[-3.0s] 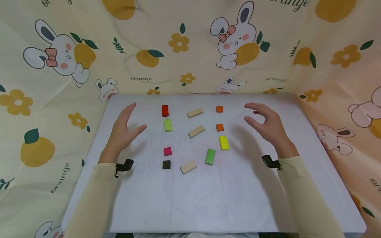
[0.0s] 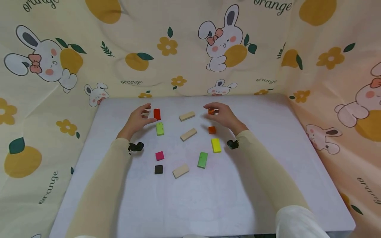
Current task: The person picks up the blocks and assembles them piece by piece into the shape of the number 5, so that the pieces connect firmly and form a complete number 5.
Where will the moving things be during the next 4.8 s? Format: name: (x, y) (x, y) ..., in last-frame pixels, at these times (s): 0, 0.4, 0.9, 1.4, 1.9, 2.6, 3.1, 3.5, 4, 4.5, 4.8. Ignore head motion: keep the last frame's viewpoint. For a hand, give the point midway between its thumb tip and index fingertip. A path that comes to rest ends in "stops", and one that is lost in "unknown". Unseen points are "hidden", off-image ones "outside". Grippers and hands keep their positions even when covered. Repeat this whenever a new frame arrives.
red rectangular block: (157, 114) (157, 114) (157, 114) (157, 114) (158, 114) (158, 114) (158, 114) (158, 114) (162, 113) (166, 111) (170, 111)
plain wooden block: (187, 116) (187, 116) (187, 116) (187, 116) (188, 116) (189, 115) (189, 115) (189, 115) (189, 115) (190, 111) (192, 109)
left hand: (157, 112) (158, 111) (160, 112) (161, 113) (162, 114) (162, 114) (163, 114) (163, 115) (166, 113) (171, 112) (175, 112)
right hand: (208, 112) (204, 111) (200, 111) (198, 112) (195, 114) (196, 115) (196, 115) (196, 115) (196, 114) (198, 111) (200, 109)

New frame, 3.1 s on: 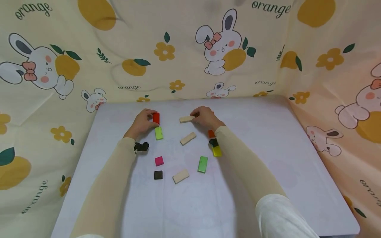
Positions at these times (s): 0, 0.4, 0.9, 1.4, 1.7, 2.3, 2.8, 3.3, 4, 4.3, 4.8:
red rectangular block: (157, 118) (157, 118) (160, 117) (165, 115) (168, 115) (176, 117) (178, 118) (178, 117) (179, 117) (179, 117) hidden
left hand: (161, 118) (162, 119) (165, 117) (169, 116) (173, 116) (181, 118) (183, 118) (184, 118) (182, 113) (189, 118) (190, 120)
right hand: (195, 118) (195, 119) (195, 118) (197, 114) (198, 112) (198, 113) (197, 114) (196, 114) (198, 110) (206, 106) (212, 110)

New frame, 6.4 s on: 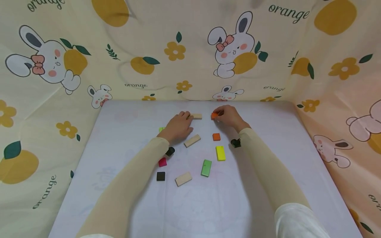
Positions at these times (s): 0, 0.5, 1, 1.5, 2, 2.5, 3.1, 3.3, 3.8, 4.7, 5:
small orange square block: (214, 116) (211, 114) (208, 114) (205, 116) (205, 117) (205, 117) (205, 117) (205, 117) (205, 117) hidden hidden
left hand: (196, 123) (196, 122) (196, 122) (196, 122) (196, 122) (196, 122) (197, 119) (196, 118) (190, 108) (170, 131) (170, 131)
right hand: (218, 116) (214, 115) (211, 115) (208, 116) (207, 117) (207, 117) (211, 113) (211, 111) (210, 110) (192, 119) (191, 119)

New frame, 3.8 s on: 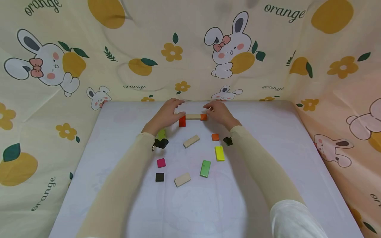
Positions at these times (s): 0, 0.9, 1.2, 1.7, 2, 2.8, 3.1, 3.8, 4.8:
light lime-green block: (161, 134) (161, 134) (161, 134) (162, 133) (162, 133) (168, 131) (174, 131) (180, 131) (182, 131)
left hand: (188, 109) (169, 132) (169, 132) (170, 132) (169, 133) (175, 132) (181, 131) (188, 131) (189, 132)
right hand: (209, 110) (191, 120) stops

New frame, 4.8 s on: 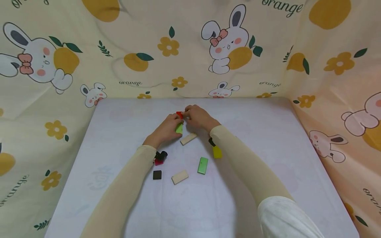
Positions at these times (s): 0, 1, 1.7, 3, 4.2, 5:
plain wooden block: (188, 139) (188, 139) (188, 139) (188, 139) (189, 138) (190, 131)
right hand: (188, 117) (189, 117) (189, 118) (194, 132) (194, 138) (195, 131)

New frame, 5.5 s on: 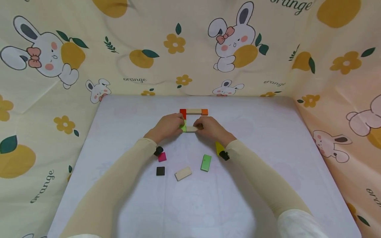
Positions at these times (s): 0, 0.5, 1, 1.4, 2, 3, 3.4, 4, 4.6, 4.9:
small orange square block: hidden hidden (216, 133) (216, 133) (216, 133) (216, 132) (216, 132) (213, 129) (209, 128) (208, 129)
left hand: (186, 129) (186, 130) (189, 122) (191, 119) (197, 138) stops
right hand: (198, 129) (198, 131) (205, 122) (218, 116) (223, 127) (219, 133) (218, 133) (215, 130) (213, 128) (211, 129)

